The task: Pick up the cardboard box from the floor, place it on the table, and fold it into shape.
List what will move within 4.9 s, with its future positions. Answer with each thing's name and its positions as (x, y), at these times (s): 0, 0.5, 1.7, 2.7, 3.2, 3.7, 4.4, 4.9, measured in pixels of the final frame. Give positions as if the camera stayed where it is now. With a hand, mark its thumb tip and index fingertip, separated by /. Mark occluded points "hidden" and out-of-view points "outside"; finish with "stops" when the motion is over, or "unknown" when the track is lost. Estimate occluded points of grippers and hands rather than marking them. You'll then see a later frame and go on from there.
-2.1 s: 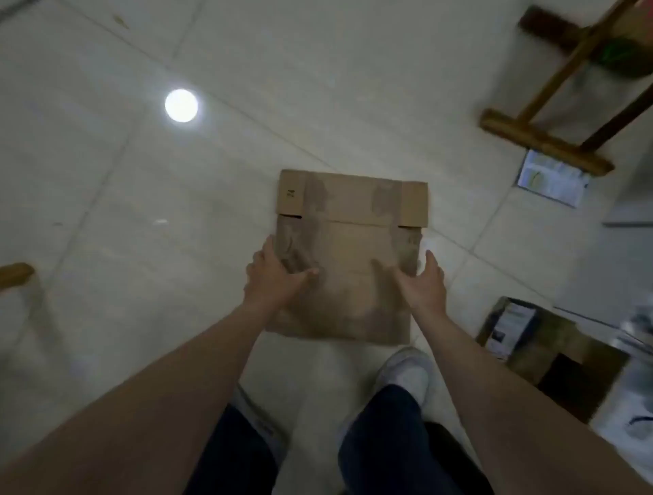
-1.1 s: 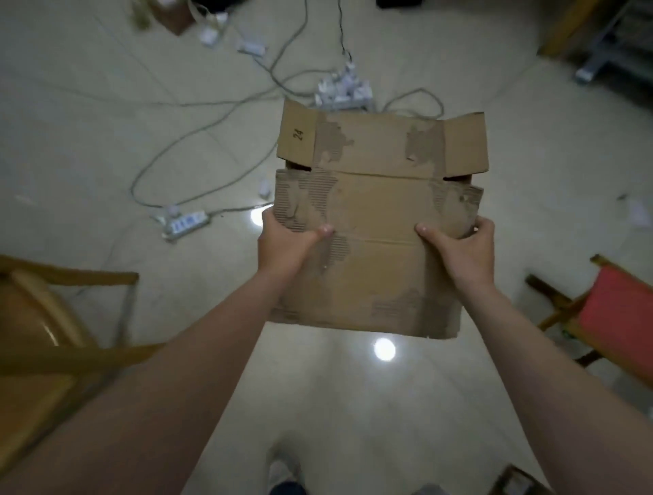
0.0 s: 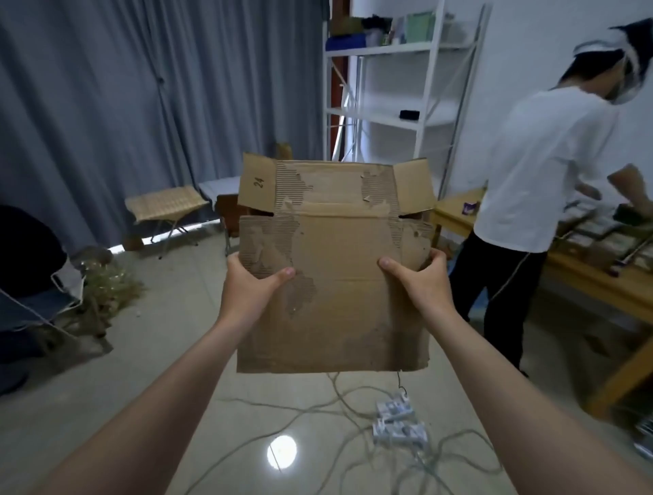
brown cardboard box marked 24: (335, 267) (289, 193) (292, 134) (305, 122) (311, 118) (332, 129) (343, 132) (349, 138)
left hand: (296, 266)/(255, 250) (262, 190)/(234, 183) (278, 132)/(265, 129) (295, 121)/(288, 121) (302, 116)/(295, 116) (325, 127)/(319, 125) (337, 129)/(333, 129) (346, 136)/(344, 137)
right hand: (381, 256)/(423, 245) (319, 182)/(348, 181) (306, 131)/(322, 134) (315, 118)/(326, 121) (320, 117)/(330, 118) (341, 130)/(350, 133) (350, 134)/(357, 137) (354, 139)/(360, 143)

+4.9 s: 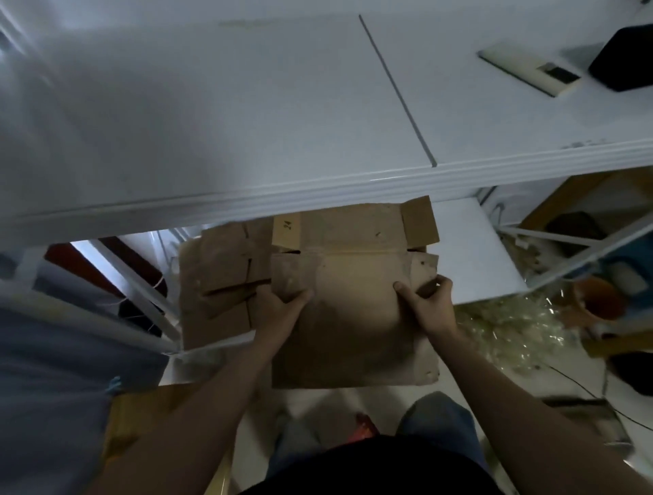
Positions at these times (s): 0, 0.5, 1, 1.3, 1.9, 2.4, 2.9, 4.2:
brown cardboard box marked 24: (355, 296) (357, 271) (352, 266) (357, 277) (361, 247) (401, 231) (425, 253) (432, 264)
left hand: (311, 291)/(279, 287) (324, 274)/(302, 272) (325, 265)/(308, 261) (330, 276)/(316, 271) (338, 250)/(311, 244) (343, 240)/(321, 236) (400, 235)/(399, 225) (429, 259)/(423, 231)
right hand: (397, 283)/(430, 278) (390, 258)/(413, 253) (376, 259)/(393, 252) (378, 273)/(397, 264) (393, 239)/(407, 225) (415, 208)/(415, 205) (443, 223)/(434, 221) (464, 263)/(461, 261)

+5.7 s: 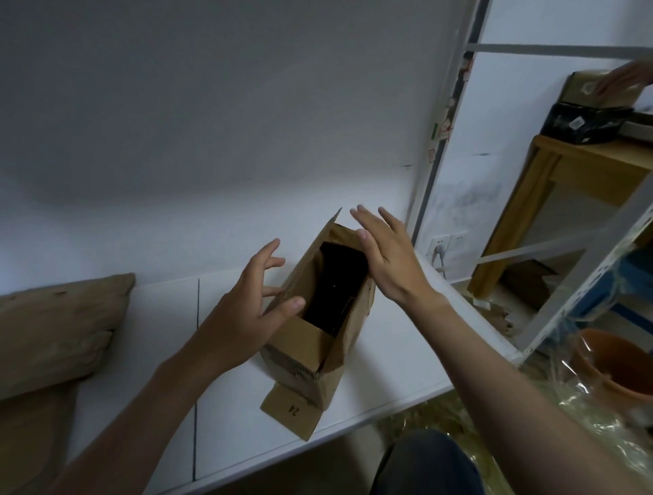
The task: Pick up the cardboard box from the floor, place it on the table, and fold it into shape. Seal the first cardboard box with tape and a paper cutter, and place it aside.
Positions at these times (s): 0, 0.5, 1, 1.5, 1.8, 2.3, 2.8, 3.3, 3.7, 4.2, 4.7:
brown cardboard box marked 24: (318, 322) (327, 324) (323, 328) (292, 328) stops
yellow tape roll: outside outside outside outside outside outside outside (103, 305) (228, 255) (297, 245) (324, 258)
left hand: (304, 301)/(284, 243) (345, 358)/(313, 281) (275, 337)/(294, 301) (196, 331)/(212, 298) (51, 381)/(70, 374) outside outside (27, 290)/(41, 274) (184, 221)/(188, 225) (206, 223)/(207, 232) (213, 252)/(220, 265)
right hand: (363, 227)/(354, 209) (322, 271)/(320, 237) (337, 282)/(342, 268) (258, 302)/(280, 272) (169, 311)/(196, 270) (41, 373)/(77, 334) outside (53, 361)/(54, 289) (218, 287)/(221, 233) (277, 241)/(271, 216) (304, 256)/(294, 236)

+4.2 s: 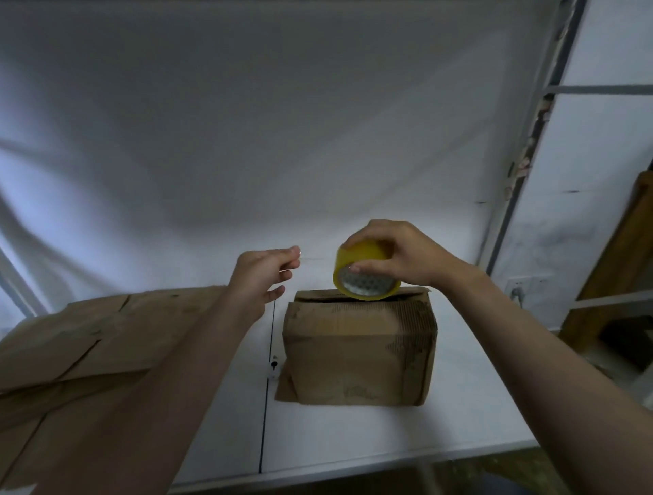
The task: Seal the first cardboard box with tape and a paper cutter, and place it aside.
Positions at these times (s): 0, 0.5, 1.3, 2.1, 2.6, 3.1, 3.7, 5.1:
brown cardboard box marked 24: (357, 347) (357, 347) (357, 347) (357, 347) (349, 351) (352, 349) (371, 343) (344, 341)
yellow tape roll: (366, 270) (390, 285) (377, 302) (364, 302) (362, 302) (362, 298) (383, 292) (379, 292)
left hand: (295, 247)/(295, 254) (296, 271)/(301, 282) (285, 300)/(286, 306) (287, 334)/(289, 337) (300, 334)/(295, 341) (336, 332)/(319, 291) (338, 338)/(320, 296) (310, 326)/(300, 293)
right hand: (351, 265)/(347, 244) (372, 281)/(365, 262) (387, 300)/(358, 274) (366, 307)/(336, 282) (365, 309)/(337, 282) (371, 301)/(335, 272) (388, 286)/(357, 274) (382, 286)/(368, 264)

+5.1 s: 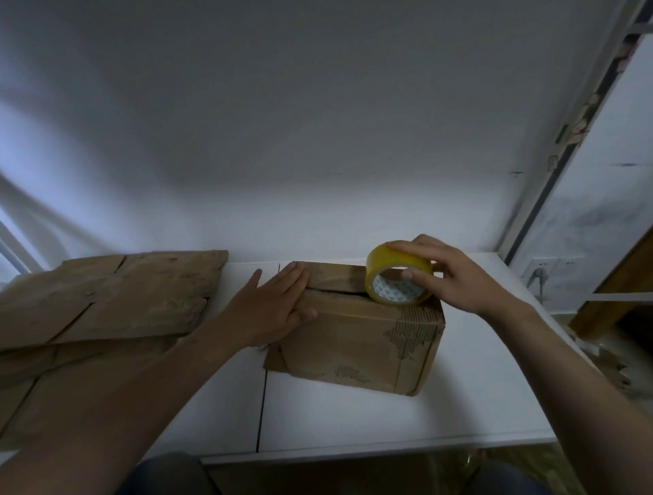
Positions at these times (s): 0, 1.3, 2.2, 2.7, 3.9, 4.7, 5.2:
yellow tape roll: (399, 275) (381, 273) (427, 271) (469, 285) (360, 369) stops
left hand: (317, 311)/(307, 269) (342, 297)/(325, 264) (342, 305)/(308, 261) (347, 307)/(312, 261) (320, 280)/(300, 255) (302, 279)/(307, 280) (303, 264)/(304, 252)
right hand: (403, 269)/(389, 241) (395, 269)/(363, 246) (444, 270)/(430, 234) (481, 285)/(445, 276) (420, 296)/(409, 271) (315, 304)/(318, 281) (410, 283)/(412, 265)

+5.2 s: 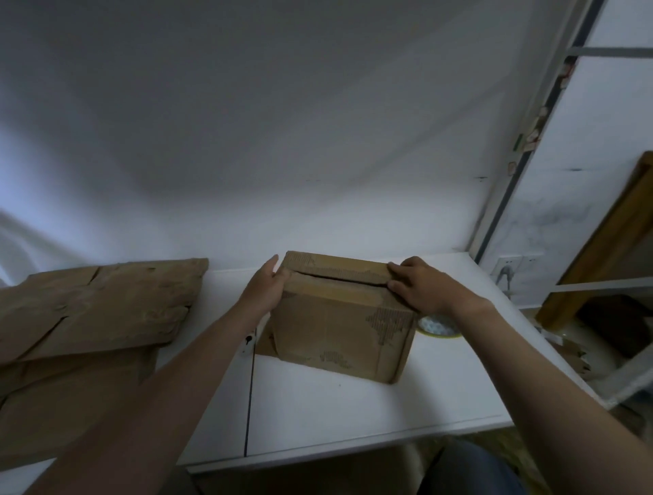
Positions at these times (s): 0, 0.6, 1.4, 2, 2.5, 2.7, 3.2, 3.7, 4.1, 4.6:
brown cardboard box marked 24: (342, 316) (357, 311) (352, 294) (343, 296) (345, 295) stops
yellow tape roll: (439, 326) (439, 326) (439, 326) (439, 326) (439, 326) (439, 326) (439, 326) (347, 361) (340, 370) (341, 378)
small white paper cutter: (248, 342) (248, 342) (248, 342) (248, 342) (251, 353) (250, 338) (351, 294) (356, 299) (356, 297) (353, 294)
left hand: (286, 267)/(286, 256) (375, 313)/(367, 287) (283, 296)/(288, 289) (259, 344)/(246, 336) (254, 356)/(240, 356) (254, 347)/(245, 359) (347, 298)/(342, 292) (348, 329)/(348, 330) (353, 329)/(351, 330) (349, 335)/(351, 338)
right hand: (388, 281)/(390, 265) (410, 291)/(402, 272) (374, 293)/(369, 280) (344, 304)/(358, 288) (345, 304)/(348, 283) (347, 300)/(341, 291) (352, 298)/(345, 302) (363, 298)/(358, 302) (362, 297)/(357, 296) (359, 292)/(357, 295)

